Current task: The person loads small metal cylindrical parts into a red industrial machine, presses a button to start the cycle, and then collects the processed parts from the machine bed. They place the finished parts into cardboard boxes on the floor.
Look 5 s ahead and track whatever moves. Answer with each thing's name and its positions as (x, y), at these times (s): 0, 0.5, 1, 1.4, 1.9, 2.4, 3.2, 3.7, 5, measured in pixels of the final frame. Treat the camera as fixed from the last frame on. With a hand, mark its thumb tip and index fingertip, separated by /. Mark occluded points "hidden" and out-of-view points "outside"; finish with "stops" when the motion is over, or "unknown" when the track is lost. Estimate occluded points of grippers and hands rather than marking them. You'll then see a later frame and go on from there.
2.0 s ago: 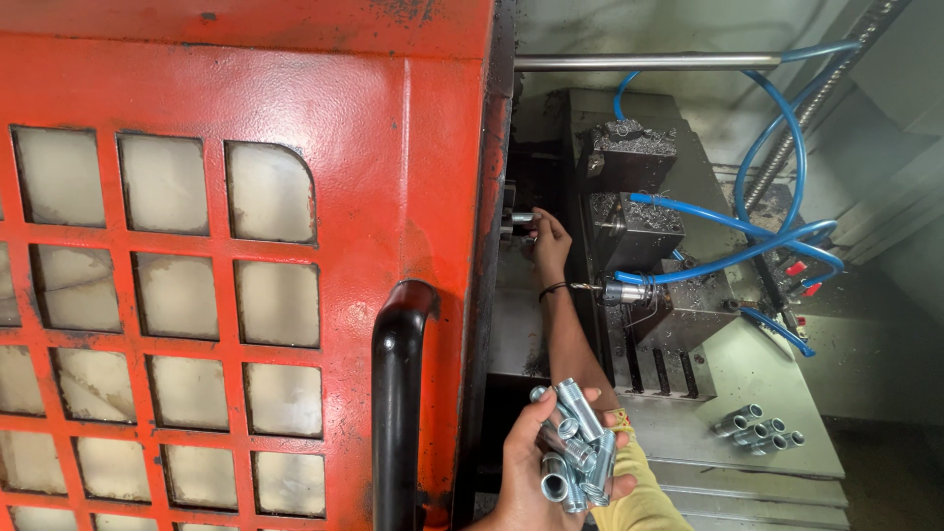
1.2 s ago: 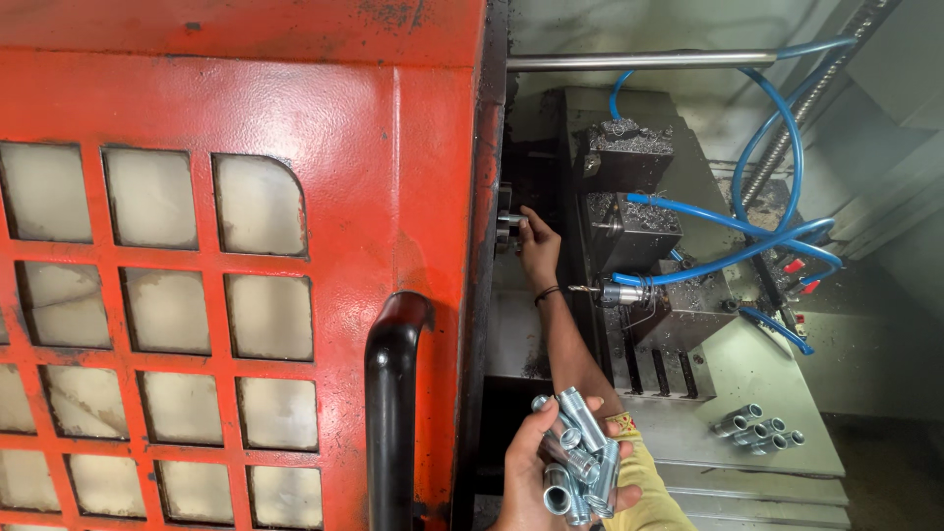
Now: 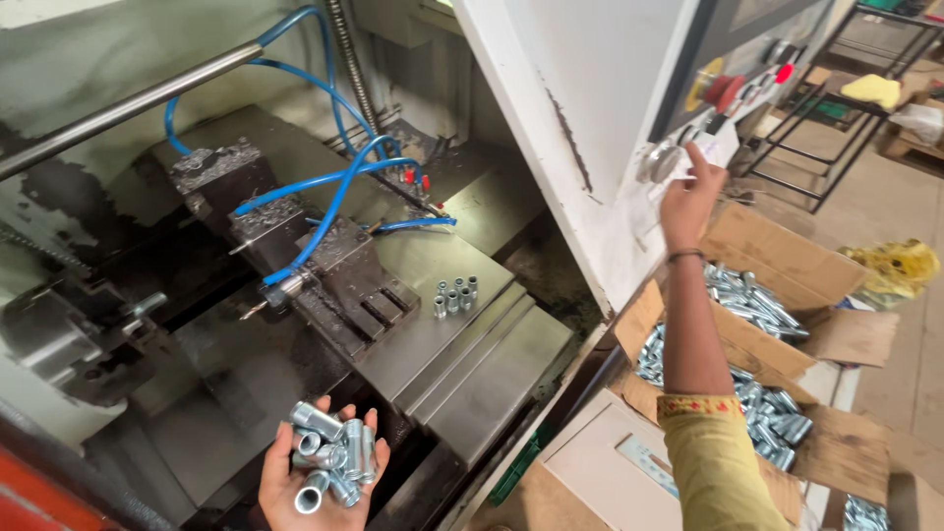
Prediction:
bunch of silver metal sleeves: (330, 454) (337, 456) (386, 422) (378, 438) (573, 459) outside (689, 529) outside (572, 449)
silver metal sleeve: hidden hidden hidden (408, 473) (664, 483) outside outside outside (681, 486)
left hand: (281, 425)/(324, 399) (291, 422)/(334, 403) (341, 393)/(379, 376) (345, 410)/(387, 396) (552, 412)/(585, 420) (709, 476)/(741, 510) (694, 482)/(711, 500) (728, 503)/(743, 517) (567, 409)/(585, 409)
right hand: (692, 178)/(704, 136) (756, 207)/(762, 177) (435, 460)/(414, 406) (403, 502)/(395, 463) (643, 492)/(649, 466) outside outside outside (665, 501)/(682, 480)

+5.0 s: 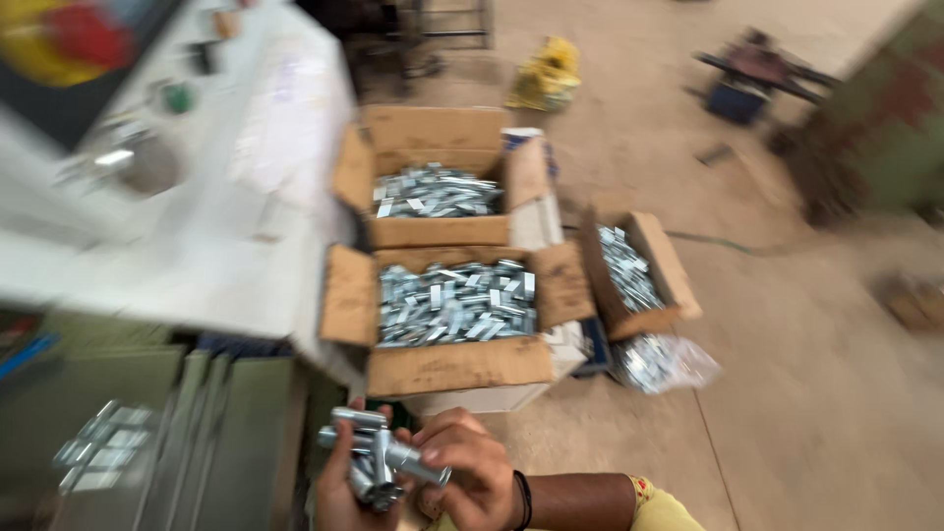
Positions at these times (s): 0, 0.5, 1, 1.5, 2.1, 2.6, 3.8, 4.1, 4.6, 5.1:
bunch of silver metal sleeves: (367, 457) outside outside outside outside outside outside outside outside outside
silver metal sleeve: outside outside outside outside outside hidden hidden hidden (258, 140) (285, 139)
silver metal sleeve: (423, 471) (270, 501) outside outside outside hidden outside stops
left hand: (338, 428)/(359, 407) outside outside outside outside outside outside outside outside outside
right hand: (428, 484)/(428, 456) (314, 475)/(295, 458) outside outside outside outside outside (64, 520)/outside (270, 90)/(246, 46) (285, 104)/(253, 65)

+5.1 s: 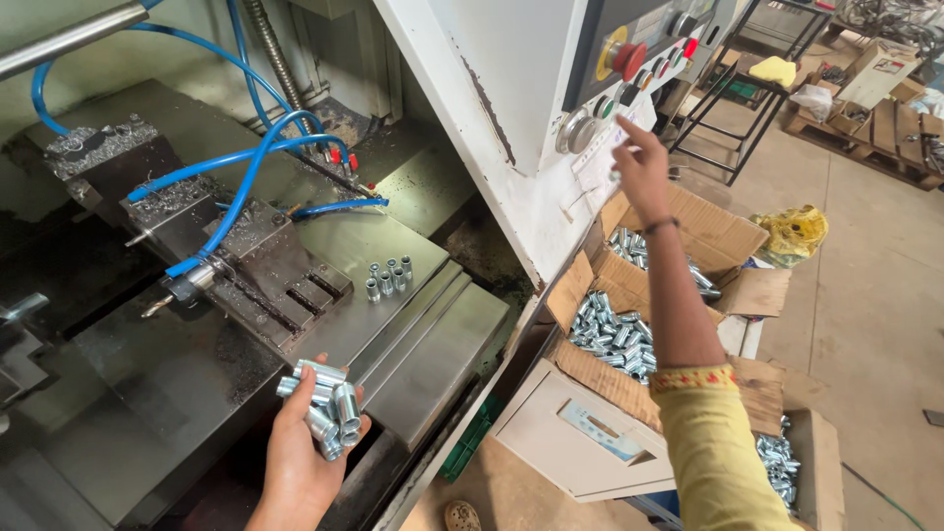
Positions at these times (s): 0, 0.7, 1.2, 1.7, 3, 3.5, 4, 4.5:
bunch of silver metal sleeves: (325, 406) (340, 407) (367, 390) (372, 378) (379, 382) (379, 383) (379, 382) (348, 356)
silver metal sleeve: hidden hidden hidden (392, 392) (418, 349) (425, 342) (429, 331) (300, 358)
left hand: (303, 371)/(322, 358) (320, 375)/(340, 361) (347, 358)/(366, 348) (357, 348)/(368, 349) (363, 348)/(375, 350) (364, 349)/(378, 348) (365, 348)/(378, 349) (331, 328)/(344, 328)
right hand: (614, 153)/(613, 121) (647, 195)/(656, 175) (447, 416)/(410, 363) (395, 420)/(378, 383) (426, 337)/(424, 330) (437, 329)/(431, 322) (438, 324)/(436, 313) (323, 346)/(306, 342)

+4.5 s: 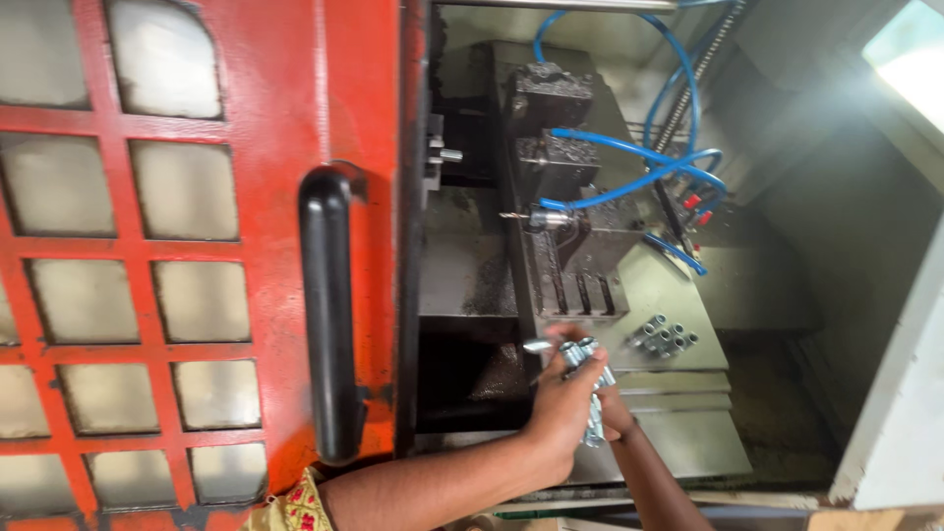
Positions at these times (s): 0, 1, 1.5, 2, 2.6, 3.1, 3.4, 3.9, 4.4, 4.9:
bunch of silver metal sleeves: (588, 386) (573, 346) (575, 354) (579, 355) (543, 340) (535, 363) (535, 372) (568, 387) (594, 411) (599, 411)
silver metal sleeve: (450, 155) hidden hidden hidden hidden outside outside hidden hidden hidden
silver metal sleeve: (541, 345) (472, 203) (448, 153) (446, 153) (467, 162) stops
left hand: (601, 354)/(601, 360) (581, 311)/(584, 318) (584, 322)/(582, 330) (586, 324)/(585, 330) (540, 305)/(552, 309) (544, 326)/(553, 326) (546, 335)/(553, 337) (578, 357)/(587, 353) (614, 376)/(620, 383) (624, 373)/(625, 387)
right hand: (565, 353)/(553, 336) (465, 157)/(462, 144) (457, 141)/(452, 139) (451, 144)/(453, 133) (467, 255)/(470, 235) outside outside outside (605, 411)/(625, 363) (630, 398)/(629, 365)

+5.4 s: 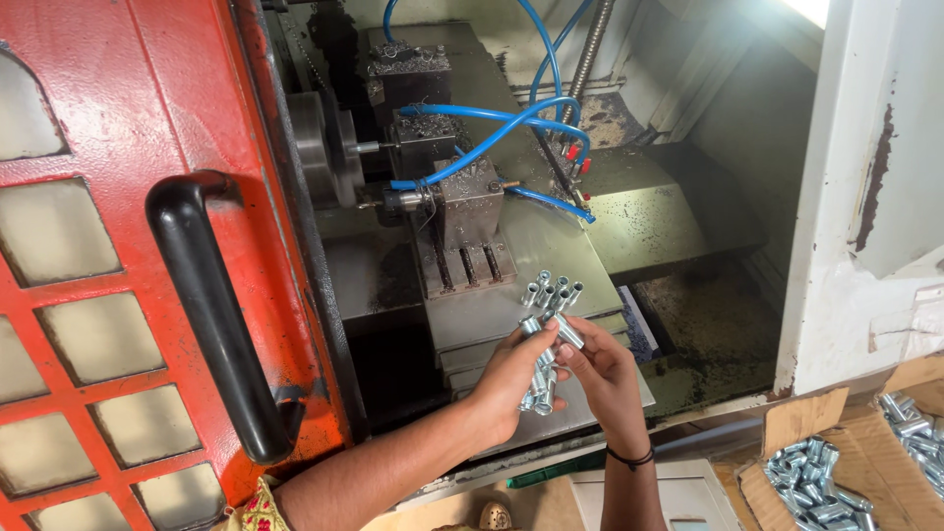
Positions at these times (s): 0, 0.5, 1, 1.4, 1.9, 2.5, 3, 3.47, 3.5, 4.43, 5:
bunch of silver metal sleeves: (538, 367) (537, 367) (537, 366) (536, 369) (529, 361) (504, 304) (510, 307) (519, 315) (520, 316) (530, 327) (507, 338)
silver metal sleeve: (367, 148) (367, 148) (367, 148) (367, 148) (367, 148) (367, 148) (371, 121) hidden hidden hidden hidden
silver metal sleeve: (568, 332) (566, 332) (565, 332) (564, 334) (584, 325) (399, 217) (386, 147) hidden hidden hidden (382, 150)
left hand: (552, 325)/(561, 337) (550, 324)/(560, 334) (549, 325)/(559, 335) (549, 327)/(559, 337) (536, 318)/(546, 322) (499, 264)/(508, 266) (509, 264)/(516, 270) (520, 274)/(525, 281) (521, 275)/(526, 282) (531, 285)/(537, 289) (500, 299)/(519, 298)
right hand: (564, 349)/(563, 319) (563, 347)/(562, 328) (563, 348)/(562, 330) (564, 348)/(561, 331) (588, 334)/(585, 319) (403, 219)/(405, 212) (401, 129)/(395, 130) (385, 138)/(369, 134) (383, 138)/(369, 133) (370, 138)/(368, 119) (513, 290)/(503, 279)

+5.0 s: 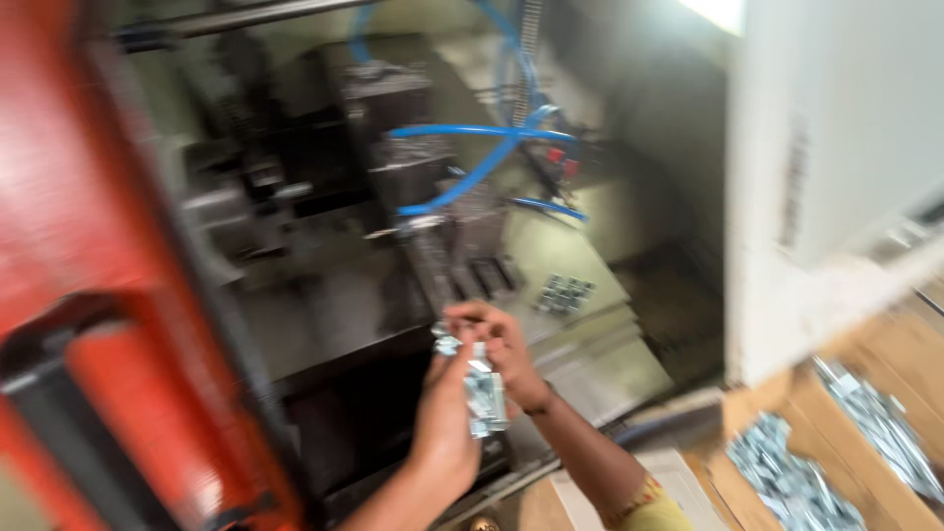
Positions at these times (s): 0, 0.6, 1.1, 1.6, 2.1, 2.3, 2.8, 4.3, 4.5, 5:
bunch of silver metal sleeves: (476, 382) (476, 409) (497, 413) (524, 407) (534, 416) (539, 431) (535, 410) (531, 400) (528, 399) (525, 373)
silver metal sleeve: hidden hidden hidden hidden (537, 365) (559, 349) (581, 333) (584, 331) (583, 339) (404, 322)
left hand: (464, 343)/(482, 335) (472, 360)/(488, 354) (493, 363)/(511, 361) (522, 357)/(540, 361) (542, 360)/(557, 372) (568, 389)/(566, 378) (561, 410)/(540, 358) (552, 392)/(541, 355) (549, 389)/(534, 361) (539, 357)/(528, 333)
right hand: (475, 327)/(463, 316) (897, 271)/(922, 241) (936, 356)/outside (564, 408)/(559, 352) (555, 373)/(542, 355) (579, 350)/(562, 339) (603, 334)/(582, 323) (604, 334)/(588, 323) (604, 335)/(588, 321) (407, 321)/(404, 309)

